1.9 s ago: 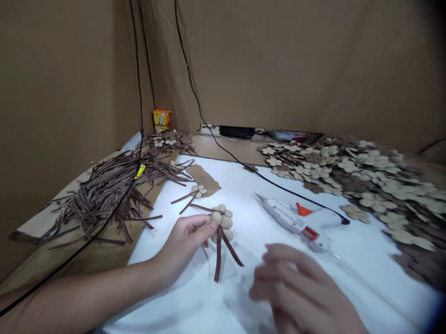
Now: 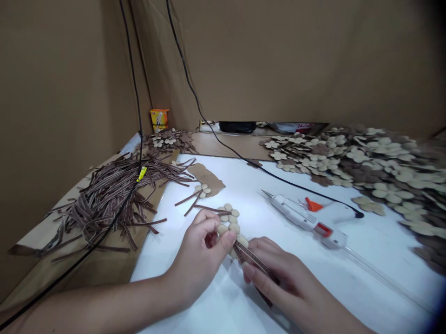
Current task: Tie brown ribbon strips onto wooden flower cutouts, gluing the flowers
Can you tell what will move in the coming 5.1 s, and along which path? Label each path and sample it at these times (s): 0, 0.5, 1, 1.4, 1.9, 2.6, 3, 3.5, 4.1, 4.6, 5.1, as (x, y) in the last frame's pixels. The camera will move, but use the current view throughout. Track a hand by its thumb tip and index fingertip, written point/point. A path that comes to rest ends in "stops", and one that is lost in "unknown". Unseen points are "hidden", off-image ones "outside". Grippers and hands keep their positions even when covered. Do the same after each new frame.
beige flower with brown ribbon: (233, 238) (242, 242) (236, 238) (238, 243) (240, 243) (239, 238) (235, 236) (245, 266) (247, 269) (254, 276) (210, 207)
left hand: (233, 227)/(224, 246) (245, 239)/(232, 252) (238, 233)/(225, 249) (241, 239)/(229, 254) (243, 241)/(230, 253) (232, 225)/(224, 254) (234, 240)/(234, 238) (259, 264)/(231, 244) (227, 270)/(257, 284) (250, 272)/(259, 288) (206, 209)/(213, 199)
right hand: (242, 260)/(260, 288) (246, 251)/(271, 288) (246, 249)/(263, 286) (243, 255)/(266, 286) (246, 250)/(266, 281) (252, 247)/(273, 280) (259, 259)/(270, 288) (270, 253)/(257, 248) (270, 274)/(262, 253) (269, 282)/(262, 270) (277, 234)/(267, 232)

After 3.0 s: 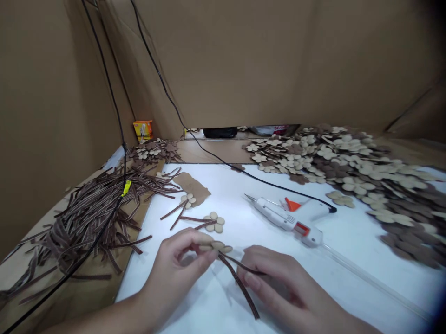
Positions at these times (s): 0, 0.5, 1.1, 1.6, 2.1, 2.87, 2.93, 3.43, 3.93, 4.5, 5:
beige flower with brown ribbon: (217, 249) (222, 282) (227, 284) (232, 292) (190, 220) (220, 225) (219, 221) hidden hidden hidden hidden
left hand: (215, 253)/(216, 250) (228, 282)/(203, 264) (209, 287)/(235, 300) (223, 290)/(234, 305) (187, 223)/(193, 212) (209, 216)/(215, 226) (208, 212)/(214, 221) (161, 156)/(152, 136) unknown
right hand: (239, 271)/(252, 300) (249, 263)/(237, 258) (250, 285)/(241, 264) (250, 293)/(241, 283) (256, 241)/(248, 239) (255, 253)/(248, 263) (255, 254)/(250, 265) (279, 251)/(278, 268) (364, 202)/(341, 184) (338, 194)/(327, 187) (303, 165)/(302, 163)

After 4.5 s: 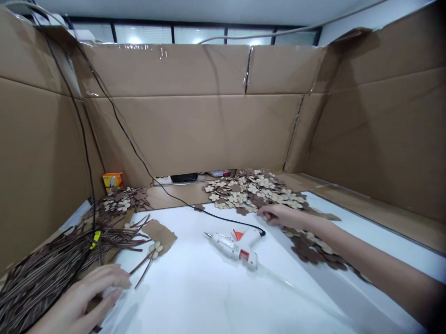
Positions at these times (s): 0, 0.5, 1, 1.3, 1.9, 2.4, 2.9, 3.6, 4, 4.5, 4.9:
white hot glue gun: (238, 248) (238, 248) (238, 248) (238, 248) (238, 248) (238, 248) (230, 264) (215, 295) (216, 300) (220, 303) (220, 302)
beige flower cutout: hidden hidden hidden hidden (157, 297) (165, 292) (166, 290) (163, 288) (167, 291) stops
beige flower cutout: hidden hidden hidden hidden outside (174, 328) (178, 326) stops
right hand: (264, 220)/(258, 216) (242, 200)/(242, 199) (244, 206)/(242, 203) (234, 190)/(234, 191) (192, 265)/(184, 268) (265, 239)/(237, 226) unknown

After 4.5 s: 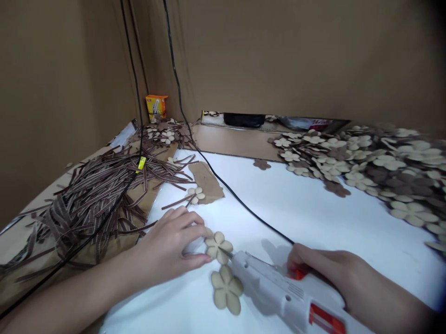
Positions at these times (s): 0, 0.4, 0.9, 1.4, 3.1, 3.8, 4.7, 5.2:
white hot glue gun: (291, 296) (293, 295) (293, 290) (294, 286) outside outside outside (339, 275)
beige flower cutout: (227, 289) (227, 289) (227, 289) (227, 289) (229, 290) (229, 290) (229, 291) (227, 300)
left hand: (208, 255)/(212, 240) (208, 255)/(212, 241) (209, 255)/(209, 246) (208, 254)/(210, 249) (220, 305)/(217, 282) (221, 305)/(215, 284) (218, 299)/(214, 286) (215, 301)/(216, 294)
right hand: (321, 292)/(295, 279) (317, 290)/(295, 281) (306, 287)/(302, 284) (307, 282)/(308, 286) (344, 331)/(318, 320) (345, 332)/(323, 317) outside/(345, 330) unknown

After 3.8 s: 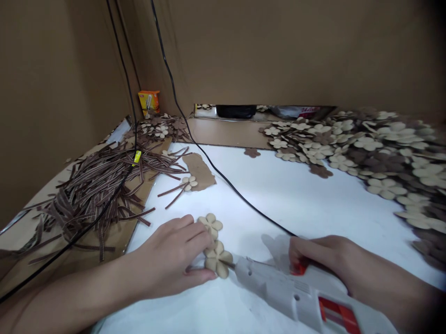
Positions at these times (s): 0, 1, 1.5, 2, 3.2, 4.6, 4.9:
white hot glue gun: (298, 293) (298, 286) (312, 240) (322, 207) (321, 202) stops
beige flower cutout: (218, 259) (218, 259) (215, 265) (215, 271) (219, 266) (219, 261) (219, 261)
brown ribbon strip: hidden hidden hidden hidden hidden (93, 149) (159, 157)
left hand: (212, 272)/(207, 255) (209, 267)/(205, 257) (206, 268)/(206, 262) (191, 233)/(198, 229) (215, 279)/(211, 256) (97, 138)/(112, 147) (159, 141)/(177, 165)
right hand: (316, 285)/(299, 276) (330, 284)/(312, 281) unknown

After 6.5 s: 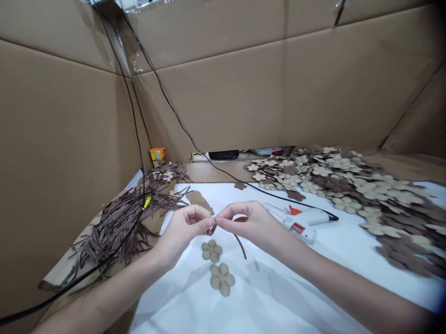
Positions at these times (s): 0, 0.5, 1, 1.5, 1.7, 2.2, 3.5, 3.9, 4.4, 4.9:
brown ribbon strip: (215, 221) (215, 218) (210, 220) (215, 224) (213, 225) (220, 228) (216, 226) (218, 229) (219, 231) (216, 228)
left hand: (217, 222)/(210, 225) (221, 228)/(217, 234) (212, 216)/(214, 224) (213, 219)/(217, 223) (216, 222)/(218, 228) (219, 225)/(228, 232) (224, 229)/(221, 226) (225, 230)/(218, 235) (224, 233)/(219, 240) (219, 225)/(219, 228)
right hand: (217, 219)/(215, 229) (215, 214)/(211, 213) (221, 224)/(210, 225) (217, 213)/(209, 208) (213, 223)/(211, 220) (217, 218)/(218, 226) (216, 217)/(215, 223) (216, 221)/(215, 226) stops

